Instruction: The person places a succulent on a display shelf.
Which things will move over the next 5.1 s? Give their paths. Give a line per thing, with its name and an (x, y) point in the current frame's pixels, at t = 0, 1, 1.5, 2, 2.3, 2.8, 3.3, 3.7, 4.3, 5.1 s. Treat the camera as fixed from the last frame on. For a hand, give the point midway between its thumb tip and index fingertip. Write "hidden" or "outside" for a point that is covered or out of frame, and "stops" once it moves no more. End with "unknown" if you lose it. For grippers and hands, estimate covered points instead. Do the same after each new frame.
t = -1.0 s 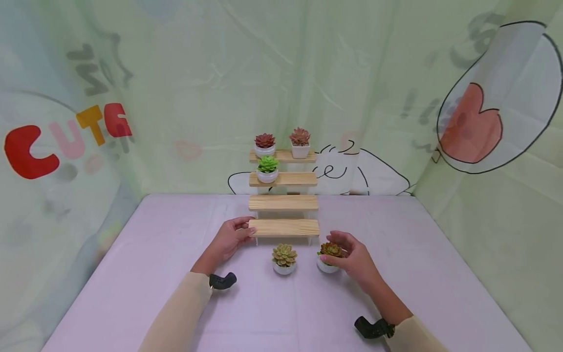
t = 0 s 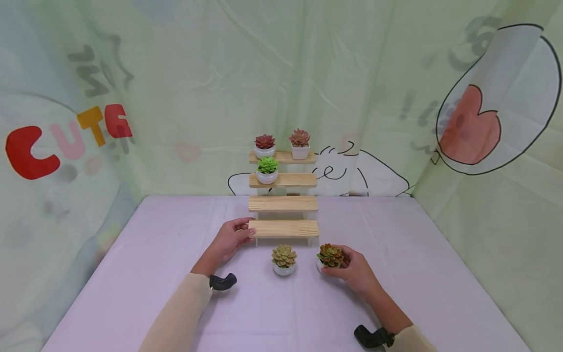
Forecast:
dark green and brown succulent in round white pot: (330, 258) (327, 252) (324, 243) (323, 233) (320, 229) (315, 219) (308, 205) (306, 196) (302, 177) (300, 169)
right hand: (337, 258) (335, 250) (333, 241) (332, 232) (330, 228) (324, 219) (318, 205) (316, 197) (313, 178) (312, 170)

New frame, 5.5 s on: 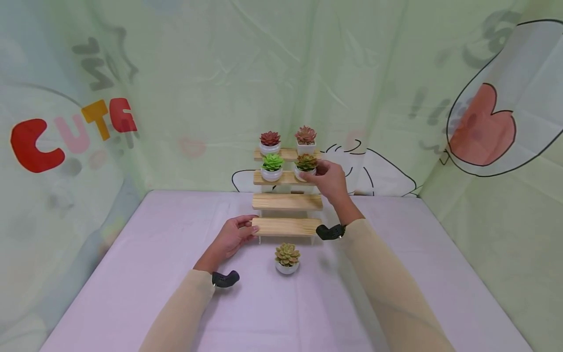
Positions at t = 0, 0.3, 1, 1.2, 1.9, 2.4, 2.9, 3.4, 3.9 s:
right hand: (318, 169) (320, 169) (314, 210) (304, 233) (296, 258) stops

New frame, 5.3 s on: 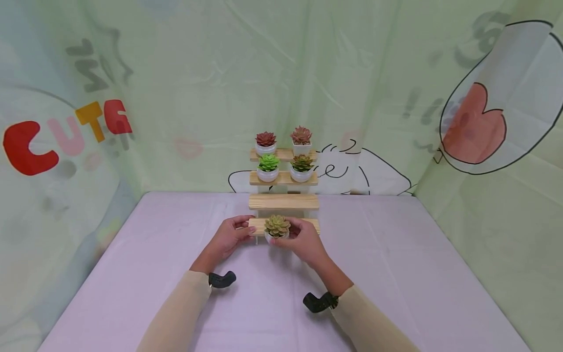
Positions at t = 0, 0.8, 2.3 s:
pale yellow-green succulent in round white pot: (277, 230) (274, 207) (267, 194)
right hand: (287, 228) (285, 206) (279, 194)

